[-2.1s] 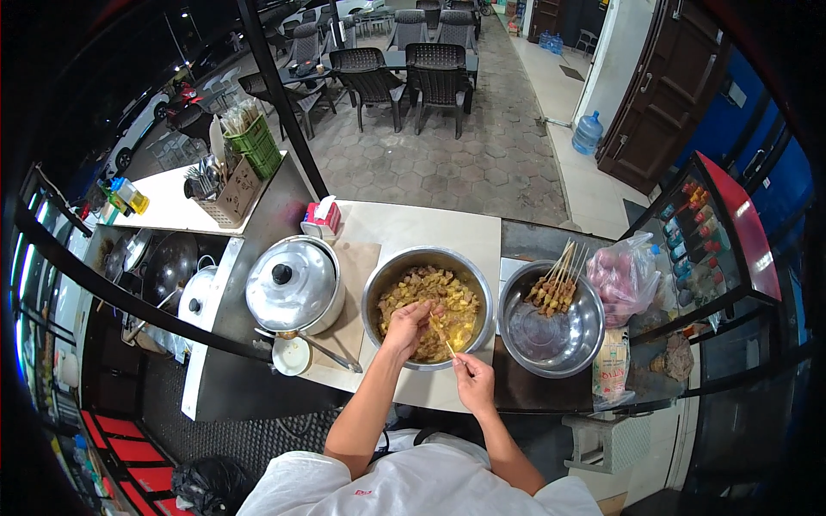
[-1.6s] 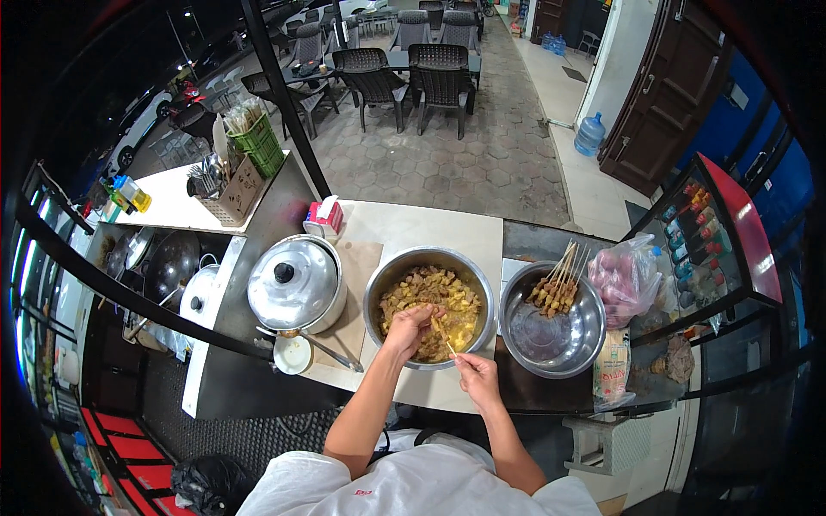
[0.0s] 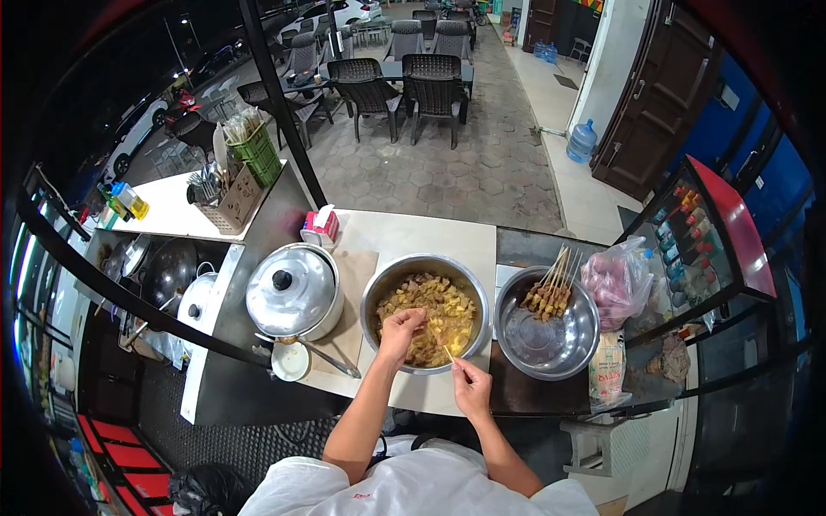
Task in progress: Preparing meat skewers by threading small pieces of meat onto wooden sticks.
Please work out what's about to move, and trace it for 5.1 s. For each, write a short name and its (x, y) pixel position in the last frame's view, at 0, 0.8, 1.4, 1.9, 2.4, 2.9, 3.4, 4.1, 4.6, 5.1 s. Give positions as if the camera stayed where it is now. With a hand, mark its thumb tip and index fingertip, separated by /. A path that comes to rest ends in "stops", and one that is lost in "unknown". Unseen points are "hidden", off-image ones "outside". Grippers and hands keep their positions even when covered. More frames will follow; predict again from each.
left hand: (422, 312)/(427, 315) (429, 306)/(435, 312) (408, 286)/(414, 288) (419, 305)/(421, 295) (422, 309)/(430, 307) (423, 310)/(431, 310) (424, 307)/(432, 308) stops

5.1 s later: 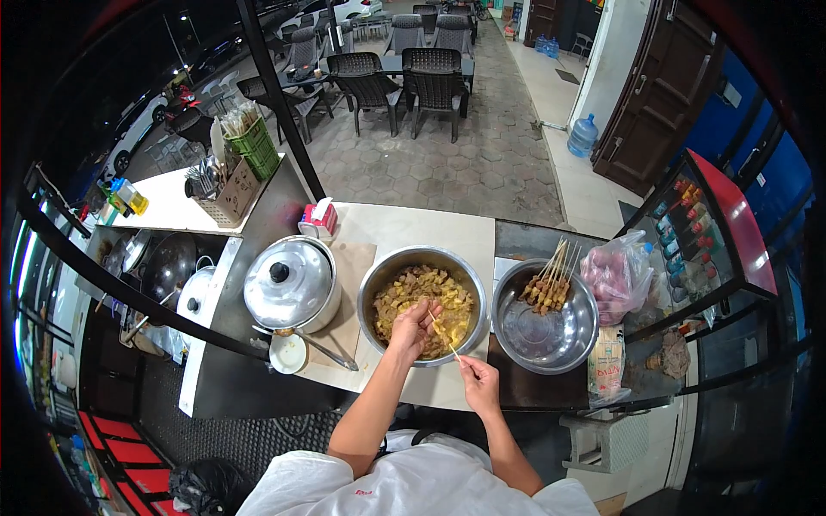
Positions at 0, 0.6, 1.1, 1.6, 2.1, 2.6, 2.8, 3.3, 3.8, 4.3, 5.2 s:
right hand: (463, 364)/(458, 359) (464, 363)/(460, 358) (463, 364)/(460, 358) (459, 358)/(457, 353) (454, 356)/(453, 351) (451, 355)/(451, 351) (452, 357)/(452, 350) (449, 355)/(447, 351) (450, 360)/(449, 356) stops

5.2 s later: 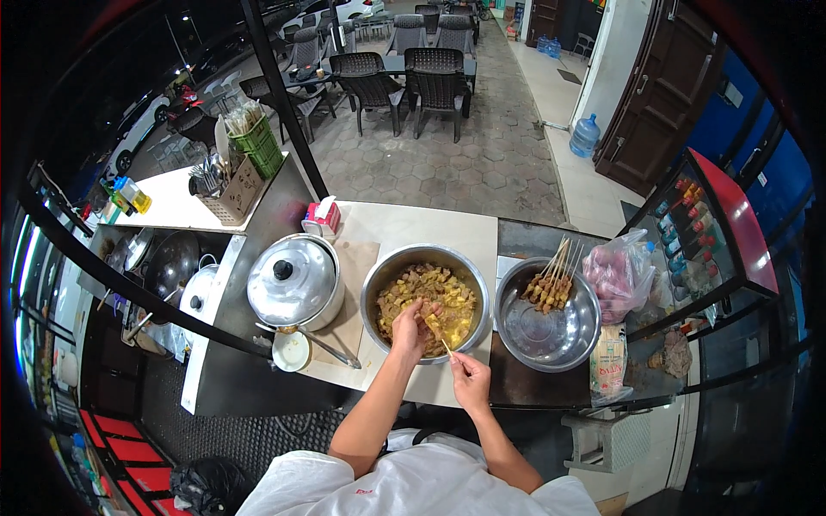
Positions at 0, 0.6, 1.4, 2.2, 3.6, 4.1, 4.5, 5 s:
wooden skewer with meat pieces: (439, 334) (437, 333) (423, 327) (480, 311) (550, 277) stops
bare wooden skewer: hidden hidden hidden hidden hidden hidden (603, 398) (627, 404)
left hand: (418, 302)/(429, 302) (416, 302)/(428, 302) (413, 297)/(415, 301) (423, 294)/(435, 302) (404, 305)/(404, 304) stops
right hand: (454, 360)/(453, 355) (452, 357)/(448, 355) (438, 351)/(438, 343) (500, 321)/(492, 313) (618, 397)/(613, 408) (603, 399)/(605, 397) (603, 402)/(605, 402) (637, 411)/(637, 411)

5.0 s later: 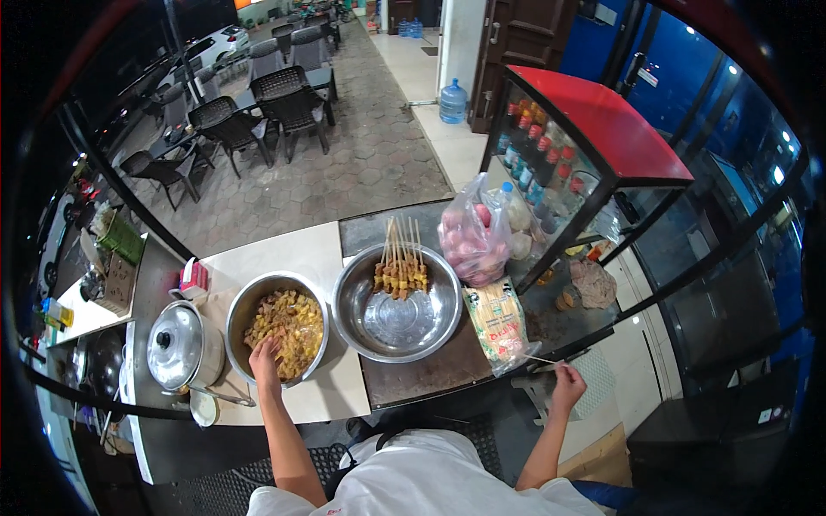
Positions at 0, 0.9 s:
bare wooden skewer: (545, 361) (355, 346)
right hand: (561, 366)/(561, 365) (367, 361)/(361, 353)

